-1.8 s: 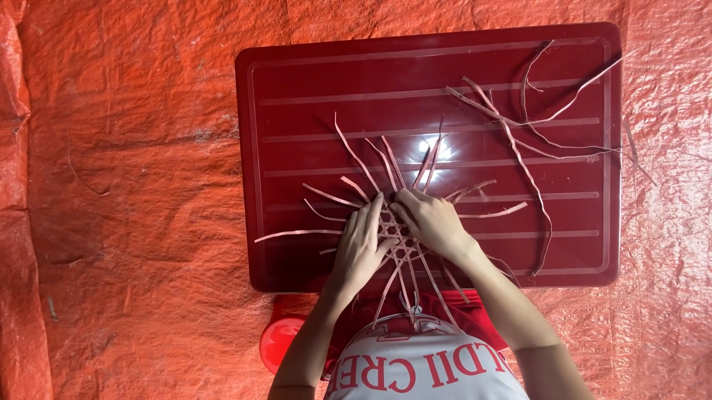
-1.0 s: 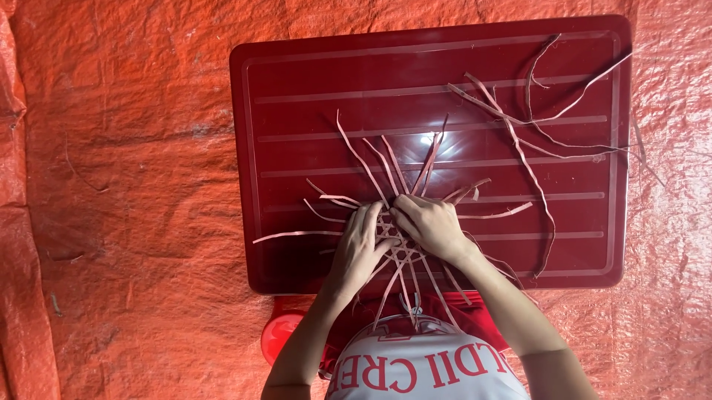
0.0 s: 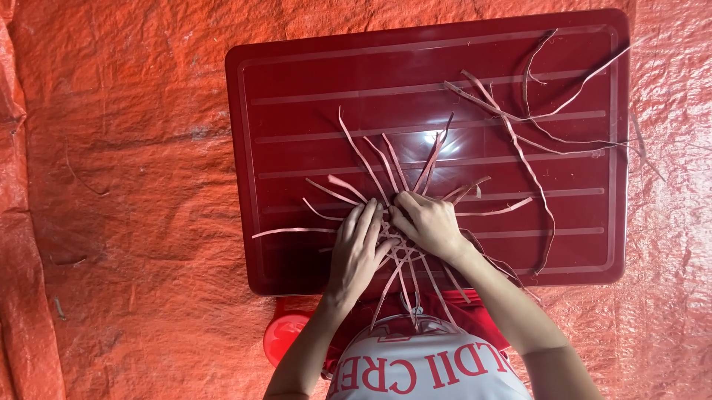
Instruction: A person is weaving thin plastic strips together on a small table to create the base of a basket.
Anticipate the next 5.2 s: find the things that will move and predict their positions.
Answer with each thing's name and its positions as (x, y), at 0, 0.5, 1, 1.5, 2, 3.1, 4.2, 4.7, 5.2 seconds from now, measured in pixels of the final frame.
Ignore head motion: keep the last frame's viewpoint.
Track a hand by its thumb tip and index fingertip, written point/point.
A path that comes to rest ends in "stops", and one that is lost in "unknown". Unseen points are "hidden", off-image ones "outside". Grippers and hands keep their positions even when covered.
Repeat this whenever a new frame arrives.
pink woven strip basket base: (397, 237) (397, 234) (398, 235) (402, 237) (411, 241) (404, 241) (409, 240) stops
left hand: (396, 241)/(382, 209) (394, 240)/(382, 209) (396, 242)/(381, 209) (397, 245)/(380, 213) (394, 222)/(400, 206) (392, 218)/(399, 218) (405, 211)/(405, 205) (407, 205)/(403, 207) (405, 204)/(402, 206)
right hand: (392, 211)/(401, 210) (397, 209)/(405, 210) (399, 208)/(406, 209) (401, 208)/(406, 207) (406, 215)/(409, 216) (411, 233)/(413, 224) (428, 210)/(421, 206) (433, 223)/(428, 214) (427, 222)/(431, 215)

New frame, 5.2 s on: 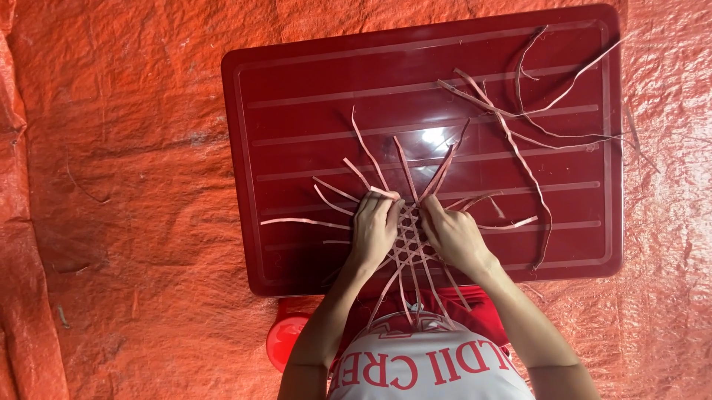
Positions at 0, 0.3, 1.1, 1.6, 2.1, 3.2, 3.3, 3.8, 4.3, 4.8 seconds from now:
left hand: (402, 201)/(399, 203) (403, 201)/(398, 204) (407, 206)/(403, 205) (406, 205)/(400, 206) (409, 204)/(405, 204) (384, 208)/(392, 193) (382, 214)/(396, 203) (392, 213)/(393, 200) (389, 210)/(388, 210) (383, 214)/(386, 213)

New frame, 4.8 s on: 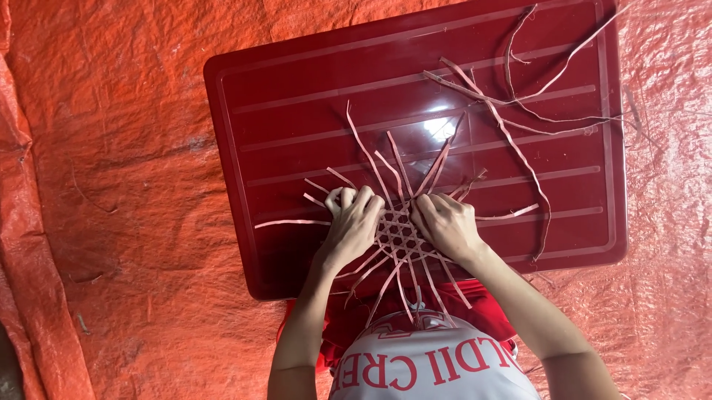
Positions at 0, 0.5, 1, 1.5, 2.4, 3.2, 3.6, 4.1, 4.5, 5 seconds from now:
left hand: (376, 213)/(379, 212) (373, 215)/(378, 213) (376, 210)/(375, 209) (373, 237)/(364, 239) (376, 216)/(385, 208) (377, 221)/(382, 221) (376, 218)/(385, 210) (381, 218)/(377, 207) (381, 220)/(381, 209) (380, 221)/(383, 211)
right hand: (415, 209)/(426, 215) (415, 207)/(426, 216) (412, 204)/(422, 205) (380, 199)/(376, 195) (392, 220)/(398, 217) (377, 220)/(381, 212) (395, 256)/(378, 234) (402, 221)/(396, 210) (405, 212)/(396, 212) (418, 229)/(413, 210)

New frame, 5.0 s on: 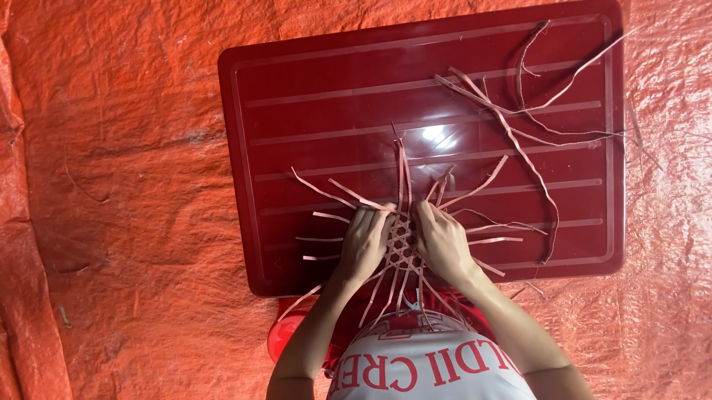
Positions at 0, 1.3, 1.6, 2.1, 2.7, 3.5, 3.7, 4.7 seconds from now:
left hand: (388, 221)/(392, 212) (398, 215)/(408, 207) (399, 201)/(399, 182) (403, 209)/(410, 207) (394, 204)/(413, 195) (385, 213)/(398, 206) (399, 217)/(403, 200) (386, 211)/(401, 203)
right hand: (424, 232)/(421, 212) (410, 219)/(416, 215) (412, 216)/(418, 217) (413, 216)/(420, 217) (417, 218)/(426, 213) (416, 214)/(423, 209) stops

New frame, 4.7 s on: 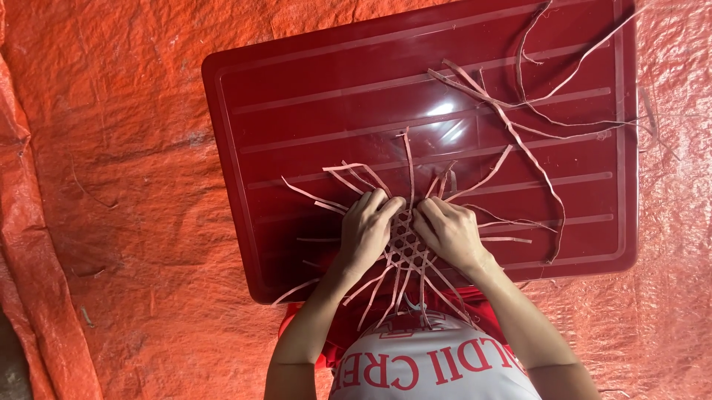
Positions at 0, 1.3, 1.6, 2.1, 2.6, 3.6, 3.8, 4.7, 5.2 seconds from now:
left hand: (383, 214)/(398, 205) (366, 227)/(374, 220) (367, 248)/(370, 238) (380, 233)/(384, 219) (381, 229)/(389, 220) (378, 229)/(385, 226) (380, 229)/(385, 226) (381, 229)/(386, 227) (400, 231)/(388, 217)
right hand: (414, 216)/(424, 219) (403, 214)/(407, 217) (393, 217)/(387, 218) (392, 221)/(389, 212) (419, 224)/(415, 216) (400, 223)/(398, 193) (402, 216)/(406, 202) (405, 241)/(400, 228) (437, 231)/(436, 219)

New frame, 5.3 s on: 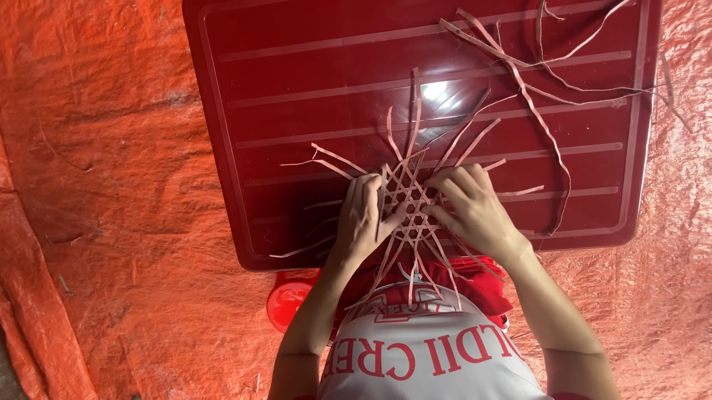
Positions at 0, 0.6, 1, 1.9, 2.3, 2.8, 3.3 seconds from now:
left hand: (406, 199)/(388, 181) (410, 204)/(399, 188) (408, 203)/(392, 171) (390, 192)/(395, 184) (386, 191)/(395, 185) (389, 180)/(396, 179) (399, 182)/(400, 179)
right hand: (424, 207)/(428, 185) (420, 205)/(426, 187) (420, 204)/(424, 188) (421, 208)/(428, 173) (421, 186)/(424, 178) (426, 182)/(431, 185) (428, 181)/(435, 182)

